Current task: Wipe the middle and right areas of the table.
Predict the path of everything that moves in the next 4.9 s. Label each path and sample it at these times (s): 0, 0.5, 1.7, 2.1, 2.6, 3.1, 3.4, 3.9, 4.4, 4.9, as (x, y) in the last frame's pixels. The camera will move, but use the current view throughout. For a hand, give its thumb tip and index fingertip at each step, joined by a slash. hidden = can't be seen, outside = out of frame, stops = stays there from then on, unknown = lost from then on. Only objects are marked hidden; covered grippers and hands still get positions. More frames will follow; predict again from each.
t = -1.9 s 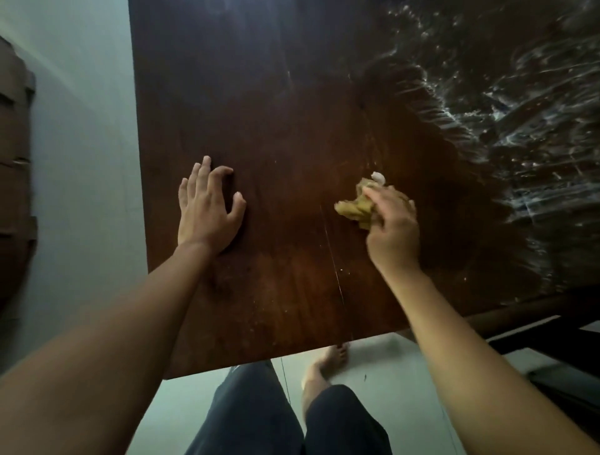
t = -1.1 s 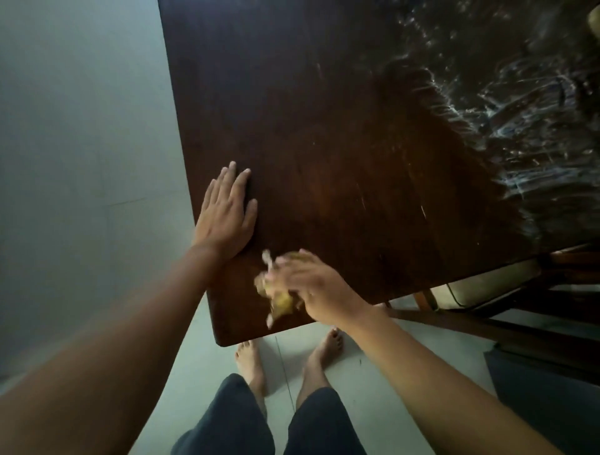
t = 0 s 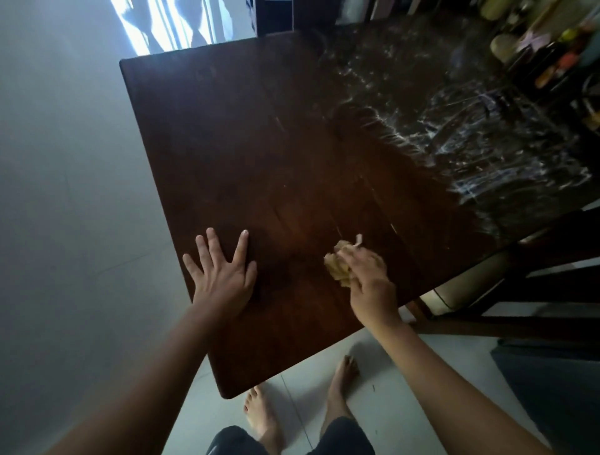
yellow cleaning cloth: (346, 262) (415, 230) (392, 203) (442, 232) (481, 223) (442, 193) (432, 182) (389, 182) (390, 173) (379, 139)
left hand: (254, 259)/(242, 228) (358, 221)/(359, 202) (335, 181)/(343, 170) (356, 189)/(352, 170) (367, 189)/(357, 168) (363, 192)/(357, 168) (364, 190)/(357, 167) (364, 184)/(354, 167) (405, 187)/(400, 169) (387, 152)/(386, 144)
right hand: (353, 275)/(341, 251) (419, 244)/(418, 219) (405, 204)/(386, 196) (451, 244)/(445, 219) (478, 234)/(484, 215) (439, 206)/(443, 184) (436, 194)/(438, 175) (435, 211)/(431, 192) (432, 214)/(434, 198) (434, 215)/(433, 198)

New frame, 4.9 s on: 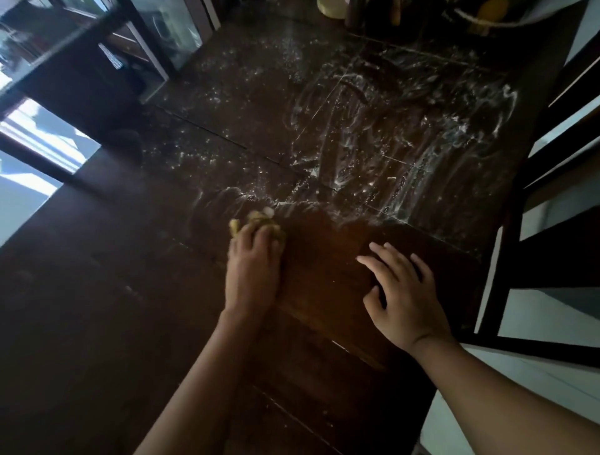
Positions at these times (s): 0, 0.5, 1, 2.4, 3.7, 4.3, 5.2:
yellow cleaning cloth: (257, 231) (272, 201) (240, 199) (325, 200) (487, 260) (493, 270) (394, 274)
left hand: (275, 241)/(270, 228) (291, 215)/(288, 200) (259, 202)/(255, 192) (341, 213)/(346, 203) (487, 285)/(516, 277) (474, 292)/(516, 290) (378, 288)/(417, 271)
right hand: (375, 288)/(363, 259) (372, 289)/(361, 260) (374, 289)/(361, 260) (387, 283)/(391, 257) outside outside outside

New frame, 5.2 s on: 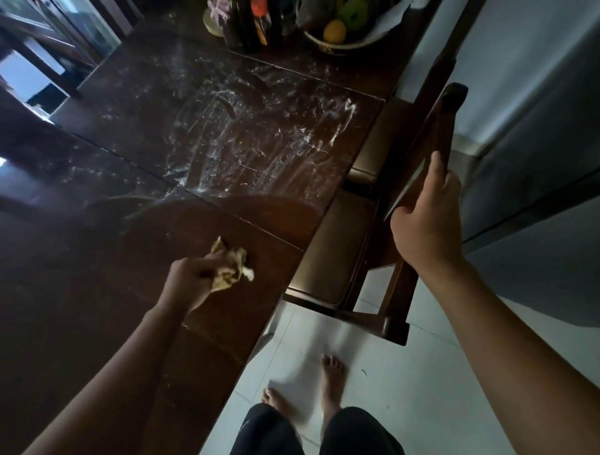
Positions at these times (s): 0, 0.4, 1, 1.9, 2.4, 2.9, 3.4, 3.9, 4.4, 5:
yellow cleaning cloth: (225, 265) (261, 277) (178, 247) (81, 186) (128, 208) (15, 171) (65, 191) (9, 159) (66, 245) (82, 244)
left hand: (216, 277)/(235, 262) (251, 297)/(274, 280) (191, 262)/(180, 242) (84, 197)/(82, 188) (120, 228)/(129, 207) (15, 177)/(12, 173) (53, 203)/(62, 189) (3, 169)/(10, 171) (62, 275)/(60, 246) (76, 273)/(86, 245)
right hand: (408, 206)/(440, 151) (391, 208)/(427, 154) (248, 250)/(243, 220) (215, 234)/(209, 216) (217, 238)/(213, 219) (112, 223)/(99, 210) (112, 223)/(100, 211) (115, 222)/(102, 211) stops

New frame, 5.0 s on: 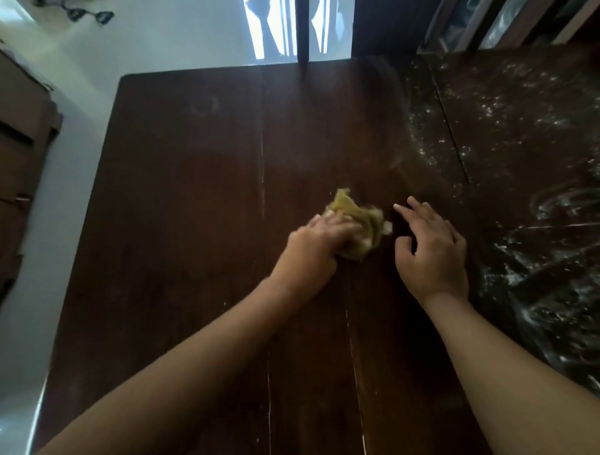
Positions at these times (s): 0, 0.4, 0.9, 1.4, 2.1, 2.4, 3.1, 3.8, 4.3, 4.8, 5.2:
yellow cleaning cloth: (356, 226) (174, 218) (244, 423) outside outside (212, 387) (166, 297) (330, 280) (438, 239) (531, 355) (568, 358)
left hand: (322, 246)/(354, 228) (155, 250)/(172, 215) outside/(241, 425) outside outside (189, 439)/(214, 378) (151, 332)/(174, 295) (313, 326)/(336, 277) (420, 258)/(442, 237) (520, 371)/(539, 350) (553, 375)/(581, 372)
right hand: (406, 236)/(400, 205) (400, 241)/(401, 208) (383, 323)/(381, 278) (390, 371)/(383, 324) outside/(403, 416) outside outside/(404, 428) outside/(463, 430) outside/(534, 420) outside/(533, 417) outside/(535, 424)

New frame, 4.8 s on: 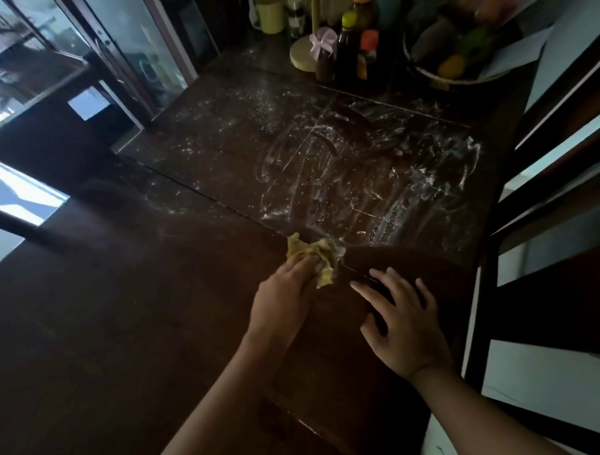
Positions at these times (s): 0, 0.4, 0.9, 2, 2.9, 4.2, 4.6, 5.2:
yellow cleaning cloth: (315, 260) (335, 238) (317, 241) (441, 296) (389, 310) (400, 233) (429, 264) (475, 252)
left hand: (318, 274)/(317, 252) (339, 254)/(347, 237) (326, 265)/(325, 235) (437, 325)/(451, 296) (357, 321)/(409, 308) (403, 263)/(405, 227) (403, 289)/(435, 259) (451, 279)/(494, 252)
right hand: (368, 318)/(356, 283) (372, 316)/(361, 285) (374, 315)/(369, 282) (584, 213)/(560, 197) outside outside outside outside

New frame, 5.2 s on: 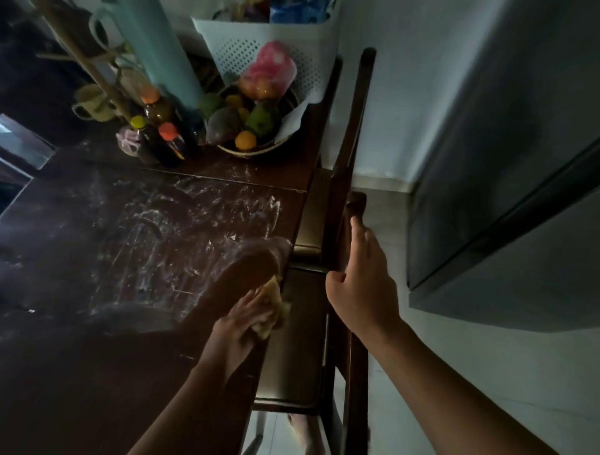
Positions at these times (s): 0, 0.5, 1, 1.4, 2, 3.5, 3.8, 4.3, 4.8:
yellow cleaning cloth: (267, 307) (272, 283) (229, 280) (247, 298) (246, 272) (271, 286) (282, 234) (293, 214) (263, 182)
left hand: (255, 334)/(274, 307) (256, 312)/(274, 278) (243, 304)/(234, 279) (241, 309)/(241, 298) (260, 281)/(241, 265) (250, 300)/(277, 274) (275, 246)/(289, 216) (291, 225)/(304, 206) (265, 190)/(262, 172)
right hand: (338, 267)/(356, 215) (341, 268)/(355, 216) (337, 274)/(351, 217) (335, 276)/(349, 218) (329, 198)/(317, 179) (321, 183)/(312, 186) stops

